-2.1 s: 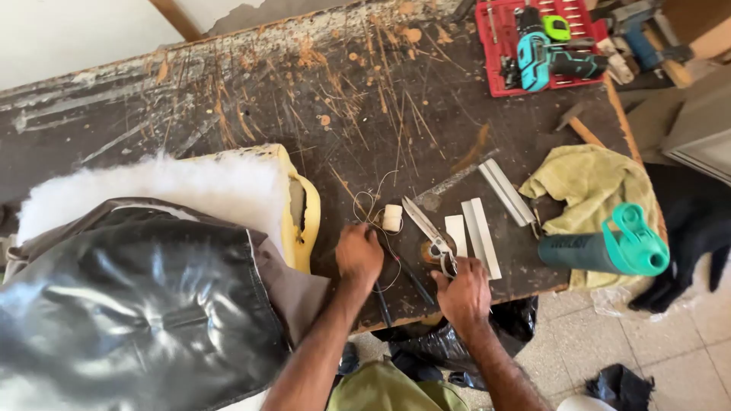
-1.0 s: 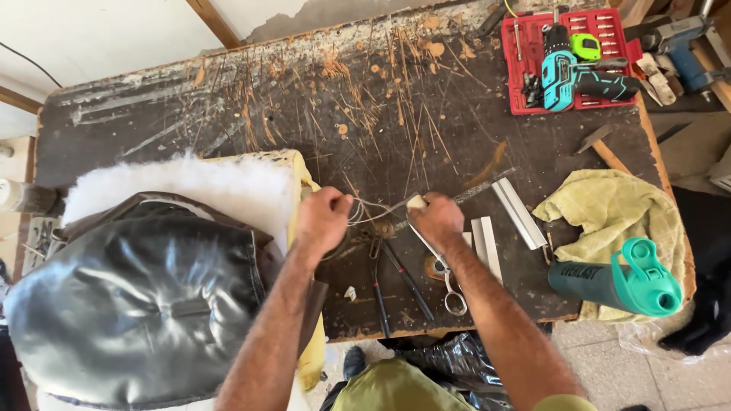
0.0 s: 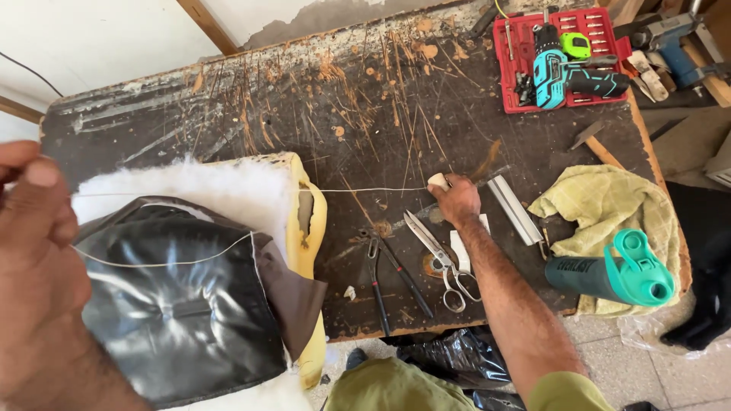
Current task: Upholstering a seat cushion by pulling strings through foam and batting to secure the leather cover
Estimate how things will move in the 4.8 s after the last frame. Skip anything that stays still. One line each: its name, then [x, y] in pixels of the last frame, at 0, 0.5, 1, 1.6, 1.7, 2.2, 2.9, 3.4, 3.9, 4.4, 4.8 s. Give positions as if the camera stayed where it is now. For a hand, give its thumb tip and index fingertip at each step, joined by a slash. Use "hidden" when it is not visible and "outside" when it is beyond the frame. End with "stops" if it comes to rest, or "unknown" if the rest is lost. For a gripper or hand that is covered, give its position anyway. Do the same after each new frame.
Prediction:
large metal scissors: [440, 256] [440, 256] [443, 254] [438, 276] [432, 280] [391, 201] [431, 271] stops
length of white string: [148, 264] [167, 265] [161, 245] [143, 237] [146, 238] [148, 285] [162, 228] [131, 237] [119, 272] [115, 339] [267, 369]
long upholstery needle: hidden hidden [408, 199] [408, 199] [408, 199] [408, 199] hidden hidden [311, 193] [306, 239] [315, 297]
left hand: [42, 170]/[34, 155] [86, 170]/[75, 160] [86, 141]/[74, 134] [64, 112]/[38, 103] [51, 119]/[32, 108] [50, 208]/[27, 172] [68, 217]/[43, 186] [59, 225]/[47, 200] [54, 264]/[44, 236] [48, 338]/[36, 305] outside
right hand: [429, 185]/[446, 176] [430, 215]/[422, 202] [471, 306]/[469, 312] [451, 317]/[446, 316] [434, 328]/[431, 329] [396, 221]/[396, 247] [401, 203]/[408, 204] [388, 223]/[397, 216] [290, 206]/[293, 210] [284, 255]/[292, 258] [288, 312]/[284, 324]

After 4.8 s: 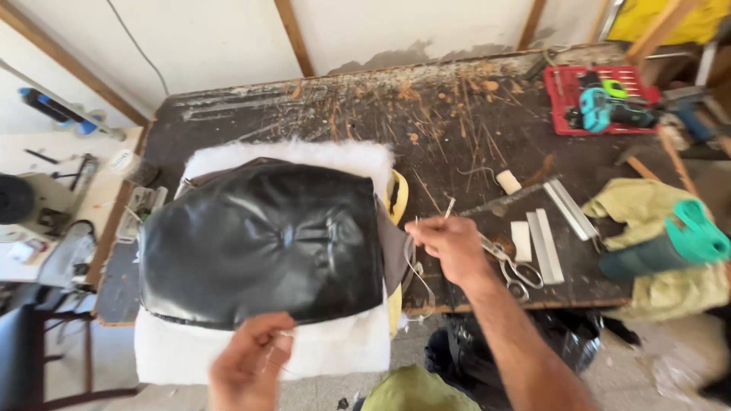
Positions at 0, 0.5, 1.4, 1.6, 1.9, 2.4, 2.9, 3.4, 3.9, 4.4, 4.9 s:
length of white string: [409, 260] outside outside outside outside outside outside outside outside outside outside
long upholstery needle: [449, 210] [424, 271] outside outside outside outside outside outside outside outside outside
left hand: [288, 337]/[290, 325] outside outside outside outside outside outside outside outside outside outside
right hand: [414, 231]/[410, 241] [320, 407]/[317, 402] outside outside outside/[370, 408] outside outside outside outside outside outside

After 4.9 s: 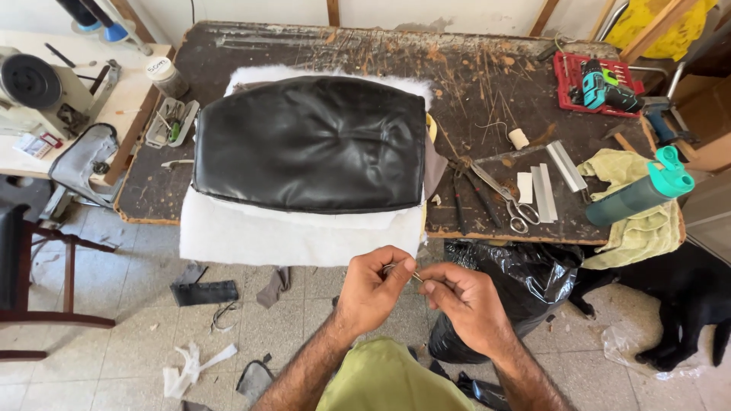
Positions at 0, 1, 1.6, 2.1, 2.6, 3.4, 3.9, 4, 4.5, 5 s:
length of white string: [394, 268] [399, 281] [410, 299] [423, 331] [417, 266] [412, 158] [470, 162] [480, 163] [428, 72] [447, 163]
long upholstery needle: [416, 276] [410, 286] [427, 267] [441, 252] [432, 212] [462, 26] [560, 122] [491, 145] outside [431, 145]
black leather cushion cover: [311, 145] [311, 145] [311, 145] [311, 145] [311, 145] [285, 27] [295, 51] [317, 82] outside [306, 109]
left hand: [413, 262]/[412, 274] [396, 263]/[396, 280] [416, 284]/[414, 295] [409, 287]/[409, 301] [256, 234]/[256, 230] [175, 27]/[182, 29] [136, 113]/[125, 100] [188, 163]/[178, 162] outside [207, 164]/[204, 162]
right hand: [427, 286]/[419, 281] [427, 305]/[414, 285] [415, 306]/[410, 301] [431, 277]/[425, 284] [419, 221]/[415, 225] [431, 53]/[441, 60] [488, 172]/[508, 148] [448, 191]/[451, 171] outside [404, 162]/[414, 170]

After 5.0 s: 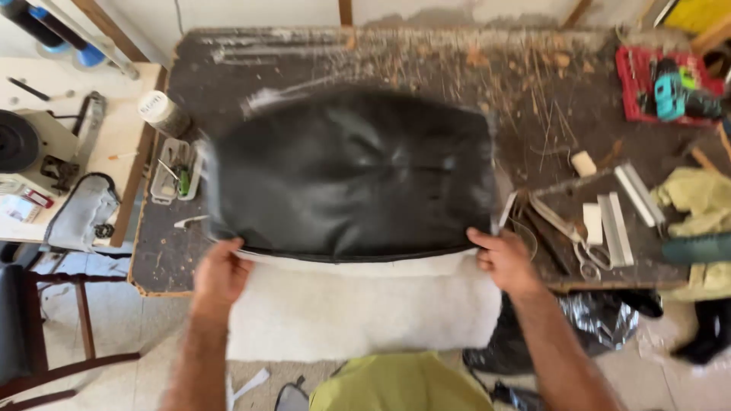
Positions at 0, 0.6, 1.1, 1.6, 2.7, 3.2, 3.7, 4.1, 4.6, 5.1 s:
length of white string: [529, 237] [504, 183] [504, 216] [505, 257] [503, 255] [502, 252] [497, 256] [491, 252] [489, 249] hidden
long upholstery needle: [506, 212] [501, 223] [500, 231] [436, 258] [425, 258] [422, 260] [422, 258] [416, 258] stops
left hand: [234, 242]/[231, 240] [380, 256]/[382, 268] [417, 245]/[412, 244] [417, 246]/[403, 237] [412, 244]/[412, 251] [411, 248]/[405, 240] [406, 249]/[401, 241] [399, 250]/[394, 243] [397, 252]/[388, 239] [409, 254]/[400, 245]
right hand: [472, 231]/[485, 241] [465, 236]/[479, 243] [492, 249]/[477, 254] [454, 273]/[440, 254] [447, 276]/[434, 264] [444, 272]/[431, 263] [443, 271]/[431, 261] [440, 270]/[429, 261] [438, 271]/[425, 256] [428, 262]/[427, 256]

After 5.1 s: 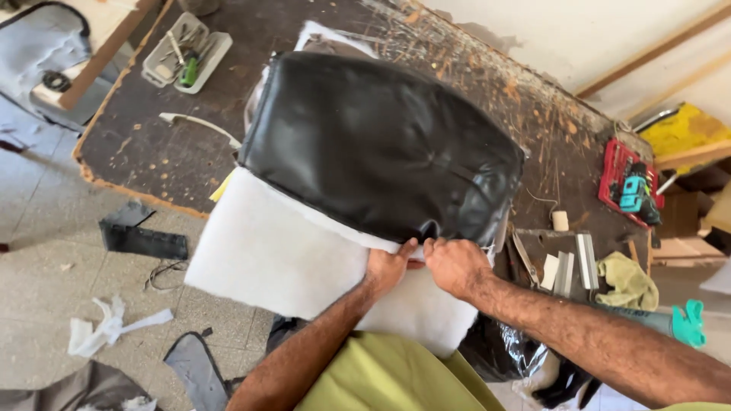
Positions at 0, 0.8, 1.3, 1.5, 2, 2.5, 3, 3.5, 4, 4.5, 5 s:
left hand: [422, 243]/[409, 232] [414, 243]/[416, 266] [417, 232]/[415, 257] [419, 228]/[415, 253] [414, 235]/[410, 259] [413, 239]/[403, 269] [413, 243]/[406, 272] [414, 243]/[411, 269] [412, 253]/[413, 260] [413, 257]/[414, 256] [414, 260]/[414, 254]
right hand: [436, 257]/[435, 252] [447, 253]/[435, 250] [447, 253]/[433, 246] [447, 253]/[434, 247] [440, 256]/[429, 247] [429, 244]/[424, 251] [423, 251]/[419, 249] [425, 248]/[421, 249] [428, 252]/[428, 254] stops

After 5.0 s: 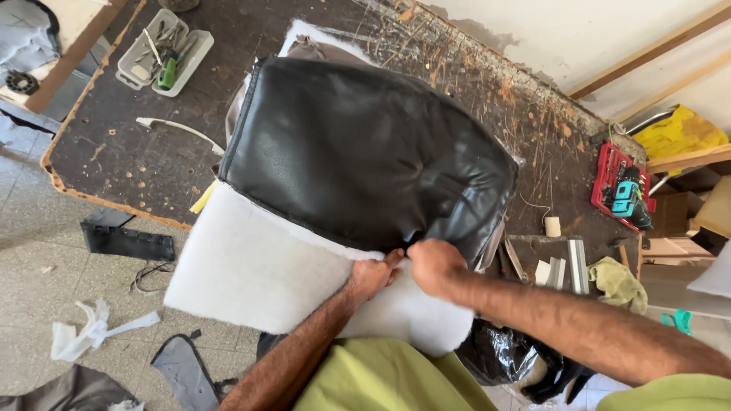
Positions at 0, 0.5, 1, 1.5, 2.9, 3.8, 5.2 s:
length of white string: hidden hidden hidden hidden hidden [463, 244] [503, 170]
long upholstery needle: hidden hidden hidden hidden hidden [433, 247] [467, 197]
black leather cushion cover: [369, 156] [369, 156] [369, 153] [371, 156] [378, 163] [369, 150] [438, 131]
left hand: [402, 267]/[402, 260] [402, 256]/[401, 263] [405, 251]/[402, 272] [409, 254]/[405, 261] [409, 254]/[405, 254] [411, 249]/[407, 275] [444, 212]/[447, 203]
right hand: [419, 261]/[414, 260] [415, 262]/[413, 261] [424, 257]/[419, 254] [416, 262]/[421, 264] [428, 232]/[426, 232] [447, 246]/[442, 241] [465, 213]/[456, 206]

